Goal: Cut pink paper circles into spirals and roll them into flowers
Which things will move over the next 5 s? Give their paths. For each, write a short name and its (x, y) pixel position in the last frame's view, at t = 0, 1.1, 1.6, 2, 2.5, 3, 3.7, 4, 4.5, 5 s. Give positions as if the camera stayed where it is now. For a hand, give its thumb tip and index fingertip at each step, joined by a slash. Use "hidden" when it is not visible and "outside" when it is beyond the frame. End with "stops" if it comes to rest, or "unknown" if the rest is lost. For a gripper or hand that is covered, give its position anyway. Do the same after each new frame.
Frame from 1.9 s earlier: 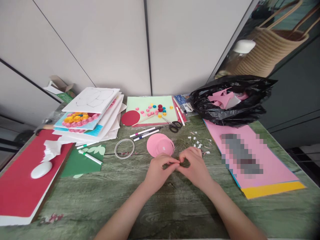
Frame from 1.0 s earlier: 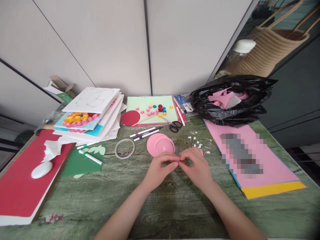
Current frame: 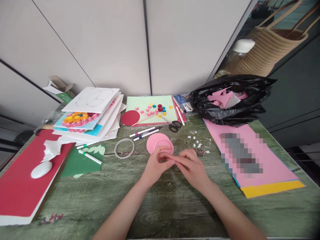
left hand: (176, 162)/(172, 151) (179, 167)/(177, 154) (176, 165)/(175, 152) (179, 170)/(178, 155) (181, 172)/(179, 156) (175, 164)/(172, 150) (180, 171)/(179, 156) (180, 171)/(179, 156) (176, 166)/(174, 153) (180, 171)/(179, 156)
right hand: (177, 161)/(169, 157) (176, 162)/(179, 167) (176, 162)/(168, 159) (176, 163)/(175, 166) (175, 165)/(180, 170) (176, 162)/(167, 158) (176, 163)/(179, 167) (176, 164)/(179, 168) (176, 165)/(168, 162) (176, 163)/(178, 168)

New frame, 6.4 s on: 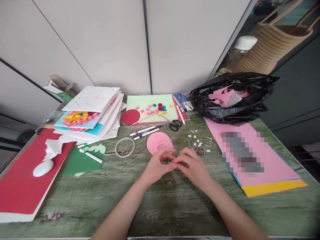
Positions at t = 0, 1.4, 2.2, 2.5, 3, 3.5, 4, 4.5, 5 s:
right hand: (175, 162)/(175, 163) (176, 161)/(173, 162) (176, 163)/(173, 162) (176, 163)/(168, 160) (175, 163)/(175, 165) (176, 164)/(174, 165) (176, 163)/(171, 162) (175, 163)/(178, 168) (176, 163)/(170, 160)

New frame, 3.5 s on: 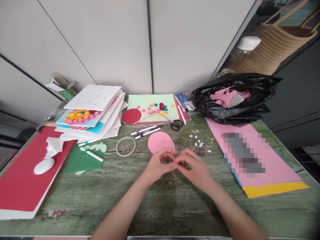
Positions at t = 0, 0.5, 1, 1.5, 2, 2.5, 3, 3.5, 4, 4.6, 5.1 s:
pink paper spiral: (167, 145) (167, 145) (167, 146) (169, 147) (169, 148) (170, 149) (168, 148) (168, 148) (168, 148) (168, 147) (174, 153)
left hand: (179, 166)/(177, 154) (177, 166)/(177, 153) (181, 169)/(181, 157) (177, 163)/(175, 152) (179, 166)/(178, 154) (181, 169)/(181, 156) (179, 169)/(179, 153) (181, 171)/(180, 153) (181, 171)/(180, 154) (178, 163)/(176, 150) (157, 145)/(159, 143)
right hand: (177, 164)/(175, 164) (177, 163)/(172, 162) (176, 163)/(180, 168) (178, 163)/(172, 160) (178, 164)/(173, 163) (178, 164)/(177, 168) (178, 165)/(174, 165) (178, 163)/(175, 166) (177, 166)/(178, 169) (178, 163)/(171, 160) (198, 157)/(198, 154)

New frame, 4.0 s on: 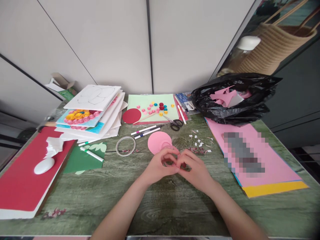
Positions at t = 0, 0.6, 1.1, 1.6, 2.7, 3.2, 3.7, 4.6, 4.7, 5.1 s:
pink paper spiral: (168, 148) (168, 147) (173, 152) hidden (171, 149) (167, 148) stops
left hand: (181, 171)/(179, 154) (178, 163)/(176, 150) (156, 145)/(159, 143) (149, 142)/(152, 140) (181, 169)/(182, 162) (179, 167)/(179, 165) (176, 162)/(176, 161) stops
right hand: (176, 166)/(178, 169) (178, 163)/(171, 159) (198, 157)/(197, 153) unknown

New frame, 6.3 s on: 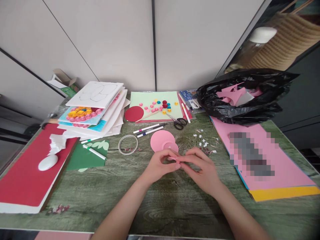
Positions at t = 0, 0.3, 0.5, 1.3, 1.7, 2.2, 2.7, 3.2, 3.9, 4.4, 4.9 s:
pink paper spiral: (171, 149) (171, 149) (172, 149) (176, 153) (178, 153) (177, 154) (176, 153) (173, 151) stops
left hand: (182, 166)/(180, 163) (181, 164)/(179, 161) (179, 162)/(179, 160) (178, 160)/(179, 160) (178, 162)/(181, 161) (178, 160)/(179, 159) (177, 160)/(179, 158) (180, 161)/(179, 160) (183, 165)/(183, 161) (179, 160)/(178, 160) (181, 162)/(180, 162)
right hand: (183, 163)/(176, 160) (183, 161)/(177, 158) (184, 160)/(180, 159) (182, 157)/(180, 149) (181, 158)/(179, 147) (184, 158)/(181, 150) (184, 158)/(182, 150) (184, 162)/(178, 153) (183, 160)/(177, 153) (182, 162)/(174, 155) (181, 163)/(171, 155)

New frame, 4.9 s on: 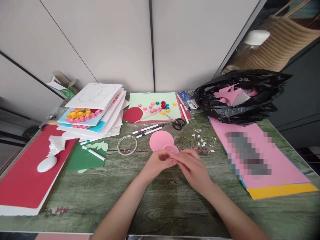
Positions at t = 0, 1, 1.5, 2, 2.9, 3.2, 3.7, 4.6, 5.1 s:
left hand: (179, 161)/(178, 161) (177, 160)/(177, 158) (178, 159)/(176, 158) (174, 157)/(173, 158) (176, 158)/(177, 160) (178, 162)/(179, 161) (176, 159)/(177, 157) (179, 163)/(178, 163) (176, 160)/(177, 158)
right hand: (179, 162)/(169, 154) (184, 163)/(177, 155) unknown

